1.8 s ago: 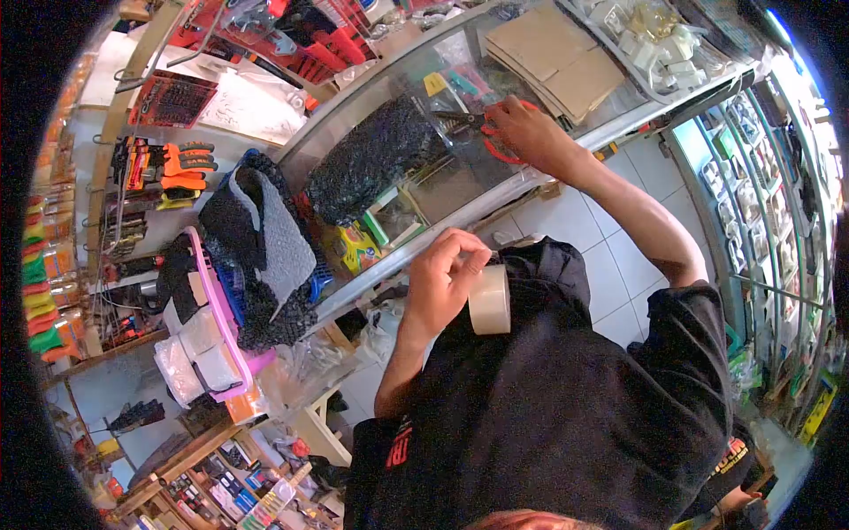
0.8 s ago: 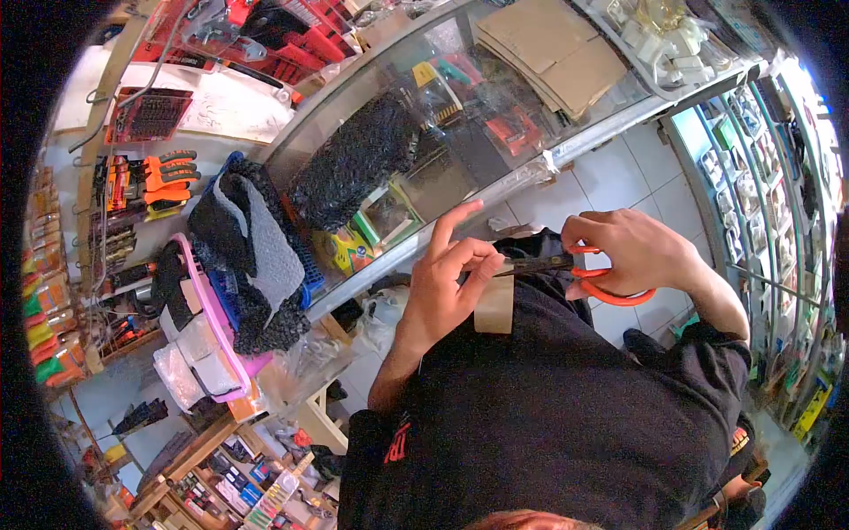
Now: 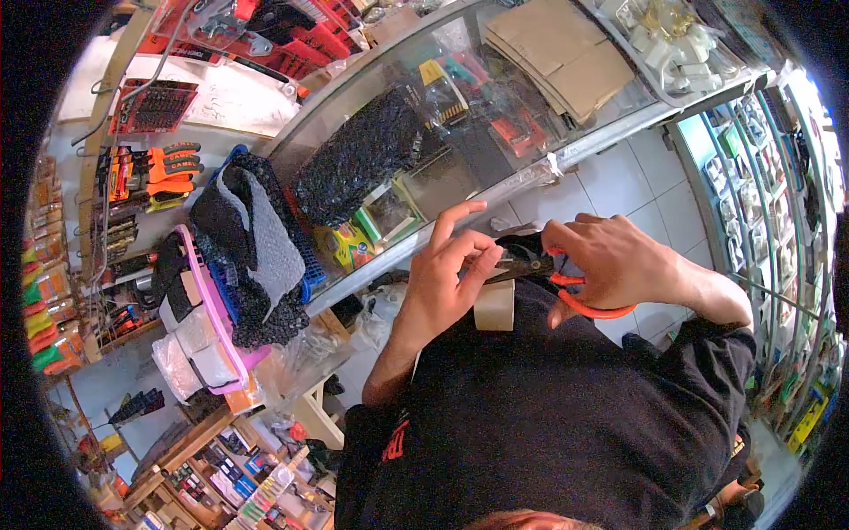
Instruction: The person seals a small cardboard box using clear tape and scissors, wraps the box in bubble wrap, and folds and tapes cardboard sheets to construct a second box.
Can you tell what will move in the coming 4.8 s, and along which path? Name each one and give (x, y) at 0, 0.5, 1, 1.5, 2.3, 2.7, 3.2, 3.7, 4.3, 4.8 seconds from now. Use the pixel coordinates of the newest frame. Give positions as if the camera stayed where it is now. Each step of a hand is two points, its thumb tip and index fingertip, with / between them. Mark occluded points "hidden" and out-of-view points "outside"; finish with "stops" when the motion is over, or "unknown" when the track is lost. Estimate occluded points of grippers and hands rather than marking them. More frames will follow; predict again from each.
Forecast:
orange-handled scissors: (550, 269) (544, 277) (557, 266) (526, 292) (560, 288) (584, 262) (529, 272) (520, 265) (537, 136) (523, 90)
roll of clear tape: (495, 302) (487, 310) (484, 306) (495, 295) (527, 291) (540, 272) (492, 280) (486, 277) (500, 158) (512, 118)
left hand: (497, 251)/(490, 251) (488, 257)/(482, 257) (462, 248)/(468, 237) (461, 229)/(468, 215) (545, 160)/(531, 139) (518, 224)/(519, 208) (493, 247)/(488, 239) (495, 239)/(486, 228) (491, 116)/(487, 112) (494, 66)/(491, 61)
right hand: (551, 320)/(563, 250) (545, 328)/(567, 265) (552, 323)/(569, 250) (499, 328)/(510, 284) (531, 317)/(546, 281) (543, 298)/(563, 256) (498, 299)/(512, 258) (493, 293)/(514, 254) (501, 175)/(512, 147) (499, 103)/(520, 97)

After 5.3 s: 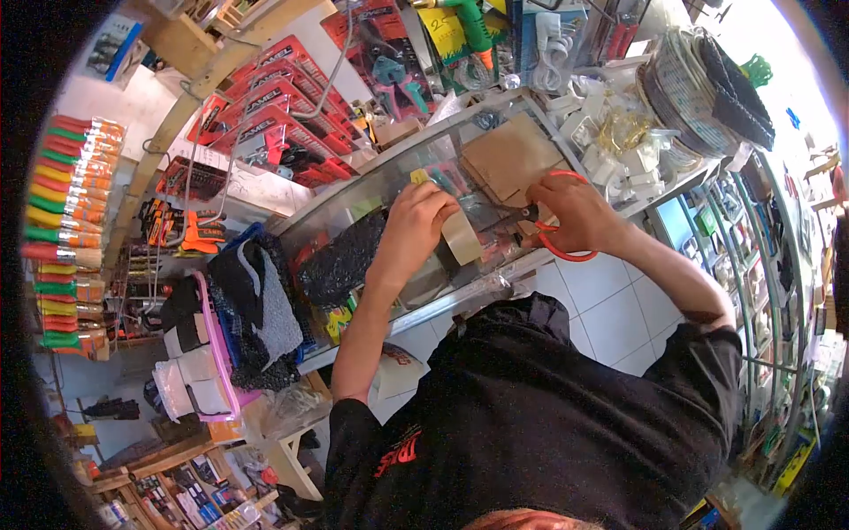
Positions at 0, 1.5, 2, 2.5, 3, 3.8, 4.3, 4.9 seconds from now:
orange-handled scissors: (537, 216) (504, 203) (528, 159) (520, 162) stops
roll of clear tape: (460, 237) (458, 234) (440, 216) (442, 224) stops
black bubble-wrapped package: (345, 258) (345, 258) (345, 258) (345, 258) (345, 258) (345, 258) (348, 258) (363, 281)
strip of clear tape: hidden (420, 203) (482, 208) (424, 240) (412, 291) (421, 291) (428, 297) (404, 322)
left hand: (455, 212)/(451, 205) (438, 211)/(416, 181) (461, 240)/(479, 208) (389, 292)/(430, 234) (394, 346)/(416, 293) (360, 309)/(337, 279) (348, 270)/(346, 254) (357, 267)/(348, 264)
right hand: (532, 238)/(533, 197) (513, 217)/(515, 188) (527, 174)/(533, 147) (473, 214)/(470, 198) (419, 271)/(407, 282) (427, 306)/(434, 298) (433, 310)/(431, 307) (414, 320)/(416, 315)

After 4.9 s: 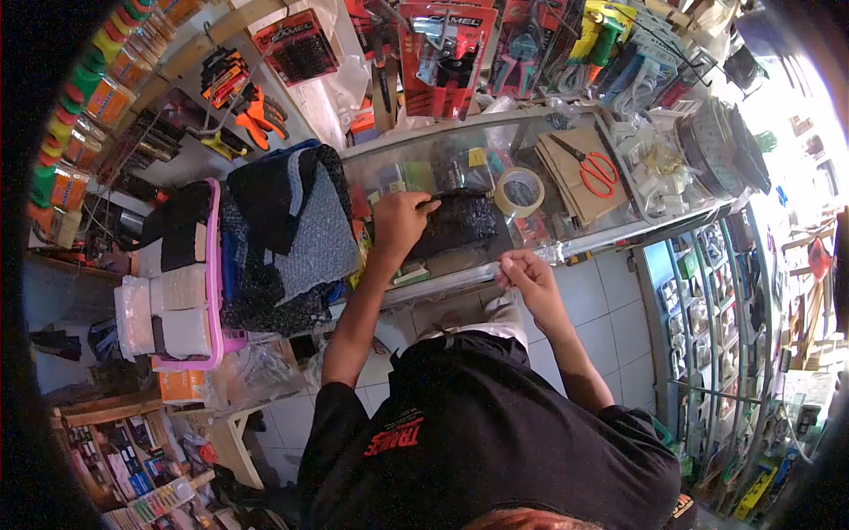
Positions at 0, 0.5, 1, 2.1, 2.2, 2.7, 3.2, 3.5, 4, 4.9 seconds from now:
left hand: (438, 205)/(427, 201) (442, 213)/(434, 201) (450, 252)/(429, 205) (450, 253)/(427, 202) (449, 253)/(429, 202) (447, 251)/(432, 205) (446, 252)/(433, 206) (438, 251)/(434, 210) (448, 250)/(435, 203) (448, 250)/(437, 213)
right hand: (504, 263)/(499, 262) (438, 276)/(445, 238) (464, 231)/(466, 217) (443, 216)/(443, 201) (445, 217)/(445, 204) (446, 219)/(451, 215) (449, 219)/(451, 214) (443, 247)/(439, 219) (455, 267)/(452, 236) (453, 276)/(447, 234)

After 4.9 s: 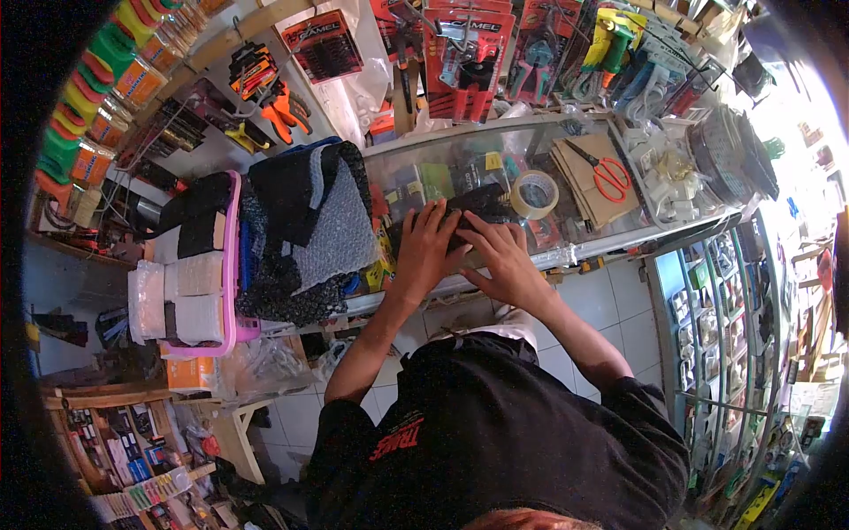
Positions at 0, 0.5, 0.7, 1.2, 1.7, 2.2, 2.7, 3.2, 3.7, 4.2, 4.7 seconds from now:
black bubble-wrapped package: (454, 221) (455, 224) (453, 224) (458, 230) (476, 248) (426, 239) (224, 303) (160, 288) (161, 291) (153, 292) (153, 292)
left hand: (464, 247)/(455, 211) (462, 249)/(454, 211) (468, 250)/(449, 200) (462, 227)/(440, 199) (483, 265)/(460, 226) (428, 280)/(389, 211) (215, 287)/(175, 268) (164, 288)/(136, 281) (164, 287)/(136, 280) (215, 311)/(185, 253) (487, 339)/(493, 306)
right hand: (469, 271)/(464, 229) (462, 269)/(461, 219) (466, 273)/(467, 229) (502, 262)/(509, 245) (512, 264)/(498, 266) (495, 246)/(498, 228) (471, 252)/(472, 244) (473, 253)/(474, 249) (473, 253)/(475, 249) (475, 261)/(478, 247) (613, 191)/(617, 171)

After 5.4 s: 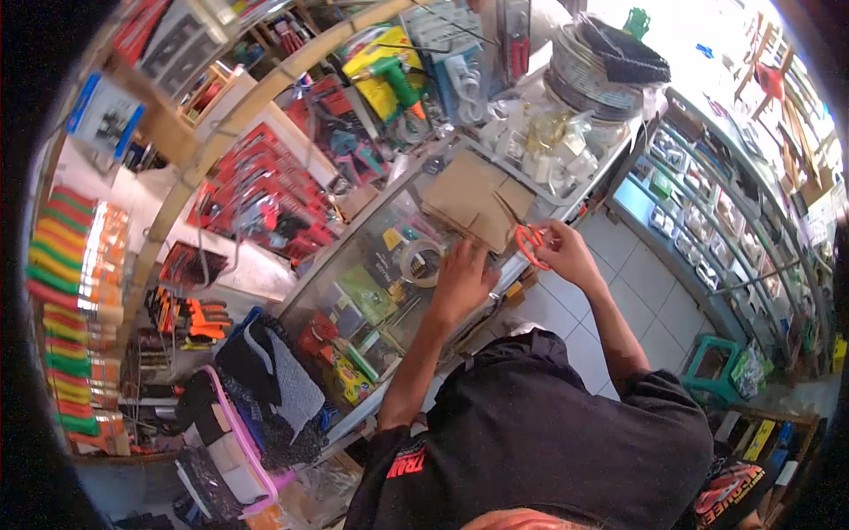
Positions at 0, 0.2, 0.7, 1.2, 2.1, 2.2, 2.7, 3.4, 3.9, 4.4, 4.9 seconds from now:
orange-handled scissors: (523, 231) (554, 252) (547, 245) (527, 243) (524, 216) stops
folding cardboard box: (474, 197) (476, 195) (464, 185) (457, 178) (448, 174) (447, 172) (449, 176) (423, 181) (469, 218) (494, 238) (491, 250)
stack of flat cardboard sheets: (475, 211) (475, 211) (475, 211) (475, 211) (475, 211) (482, 210) (480, 205) (462, 197) stops
left hand: (497, 275)/(485, 241) (509, 238)/(490, 203) (484, 223)/(470, 209) (471, 211)/(458, 203) (458, 206)/(445, 201) (457, 203)/(445, 200) (460, 209)/(452, 205) (428, 199)/(425, 207) (435, 264)/(429, 254) (478, 275)/(451, 260) (472, 294)/(458, 284)
right hand: (538, 250)/(538, 228) (569, 269)/(566, 252) (568, 259)/(564, 246) (540, 251)/(539, 231) (510, 235)/(519, 208) (504, 239)/(515, 214) (486, 240)/(500, 200) (494, 255)/(492, 224) (543, 207)/(520, 183) (551, 217)/(527, 203) (572, 220)/(523, 212)

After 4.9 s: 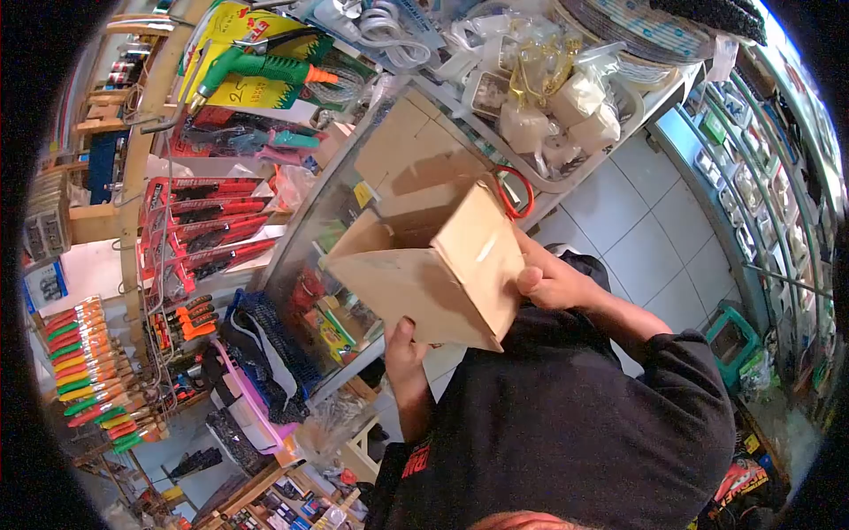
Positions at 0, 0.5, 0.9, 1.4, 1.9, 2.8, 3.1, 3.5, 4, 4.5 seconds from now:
folding cardboard box: (431, 269) (333, 288) (335, 308) (403, 318) (443, 329) (474, 340) (482, 341) (463, 336) (305, 303) (305, 306)
left hand: (406, 322)/(405, 288) (317, 350)/(312, 323) (325, 362)/(323, 338) (401, 373)/(393, 343) (422, 362)/(395, 307) (444, 346)/(447, 324) (468, 368)/(463, 332) (440, 362)/(430, 327) (333, 315)/(296, 315) (344, 377)/(320, 375)
right hand: (526, 279)/(477, 219) (508, 241)/(505, 220) (467, 277)/(462, 269) (445, 324)/(432, 260) (489, 328)/(468, 250) (483, 309)/(467, 283) (538, 251)/(521, 162) (500, 296)/(482, 270) (433, 298)/(419, 269) (396, 278)/(386, 268)

